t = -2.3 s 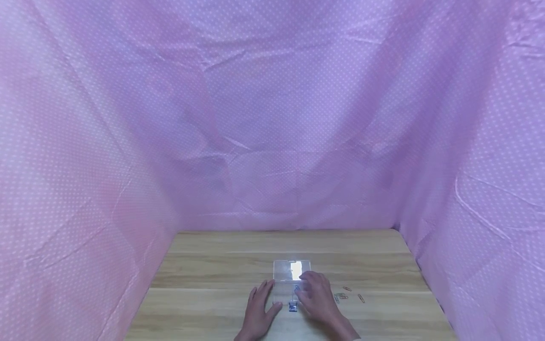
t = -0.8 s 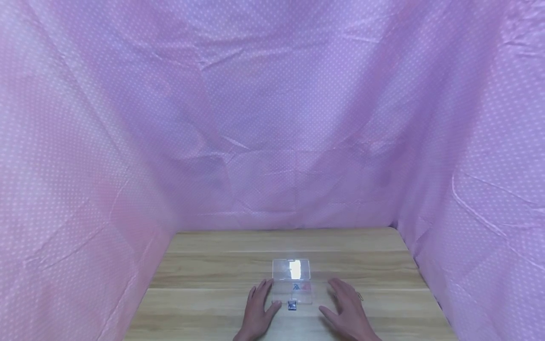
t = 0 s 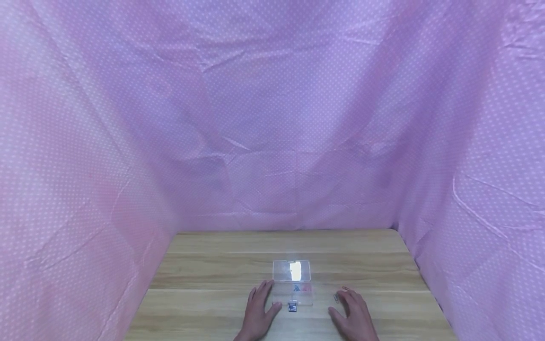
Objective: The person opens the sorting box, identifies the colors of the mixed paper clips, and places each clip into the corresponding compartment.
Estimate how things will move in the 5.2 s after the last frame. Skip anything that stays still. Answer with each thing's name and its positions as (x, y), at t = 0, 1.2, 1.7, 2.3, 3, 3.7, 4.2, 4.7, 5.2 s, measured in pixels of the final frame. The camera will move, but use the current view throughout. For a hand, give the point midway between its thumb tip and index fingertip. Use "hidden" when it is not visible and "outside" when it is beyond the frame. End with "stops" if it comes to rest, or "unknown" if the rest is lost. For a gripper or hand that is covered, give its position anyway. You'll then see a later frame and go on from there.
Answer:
blue paper clip: (336, 298) (336, 298) (335, 298) (333, 296) (319, 288) (303, 285) (297, 284) (296, 288) (296, 288)
right hand: (332, 305) (334, 303) (335, 304) (333, 300) (318, 294) (302, 291) (296, 289) stops

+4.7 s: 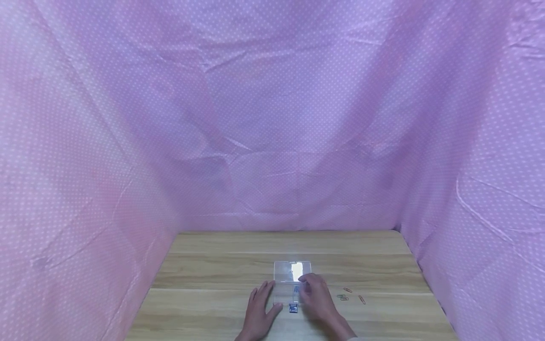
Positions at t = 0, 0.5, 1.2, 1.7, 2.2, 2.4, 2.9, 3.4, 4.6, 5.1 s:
red paper clip: (348, 290) (348, 290) (348, 290) (348, 290) (348, 290) (348, 290) (348, 290) (348, 289) (343, 287) (329, 291)
right hand: (298, 288) (300, 286) (318, 288) (336, 291) (346, 292) (348, 295) (347, 294) (348, 294) (342, 292) (328, 296)

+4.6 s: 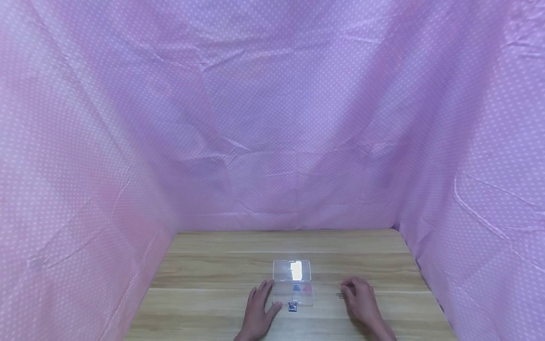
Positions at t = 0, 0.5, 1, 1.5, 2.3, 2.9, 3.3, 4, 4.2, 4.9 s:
red paper clip: (342, 286) (328, 289) (316, 292) (307, 294) (303, 300) stops
right hand: (341, 290) (327, 295) (315, 298) (305, 299) (304, 298) (304, 296) (310, 294) (331, 294) (338, 294) (355, 298)

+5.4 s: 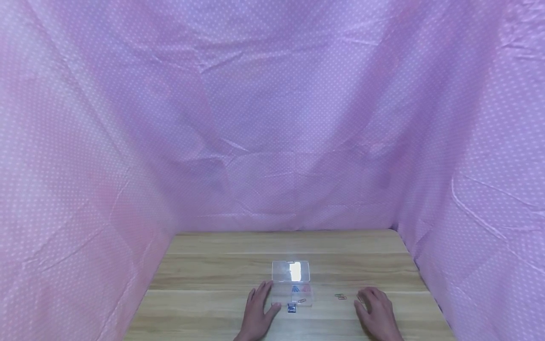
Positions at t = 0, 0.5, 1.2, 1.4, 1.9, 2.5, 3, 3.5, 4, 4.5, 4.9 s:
red paper clip: (359, 299) (359, 298) (359, 299) (359, 298) (356, 297) (336, 294) (319, 296) (308, 295) stops
right hand: (358, 301) (358, 303) (359, 304) (359, 304) (357, 302) (336, 300) (318, 303) (307, 300) (302, 298) stops

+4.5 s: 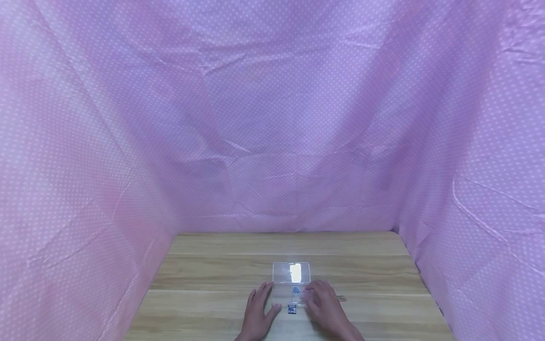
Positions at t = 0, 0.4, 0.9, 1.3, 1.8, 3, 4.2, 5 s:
red paper clip: (343, 300) (343, 300) hidden hidden hidden (344, 299) (346, 295) (333, 293)
right hand: (302, 299) (302, 298) (310, 296) (327, 297) (342, 299) (342, 302) (347, 297) (332, 298)

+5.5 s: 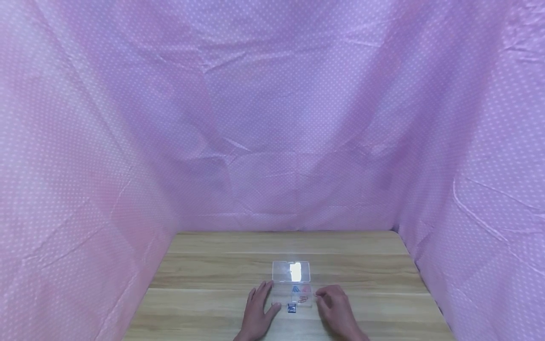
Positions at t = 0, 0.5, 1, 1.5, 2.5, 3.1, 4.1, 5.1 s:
red paper clip: (316, 296) (304, 295) (303, 296) (303, 296) (304, 297) hidden hidden hidden
right hand: (315, 301) (303, 300) (301, 299) (302, 297) (333, 293) (337, 292) (338, 299) (334, 294)

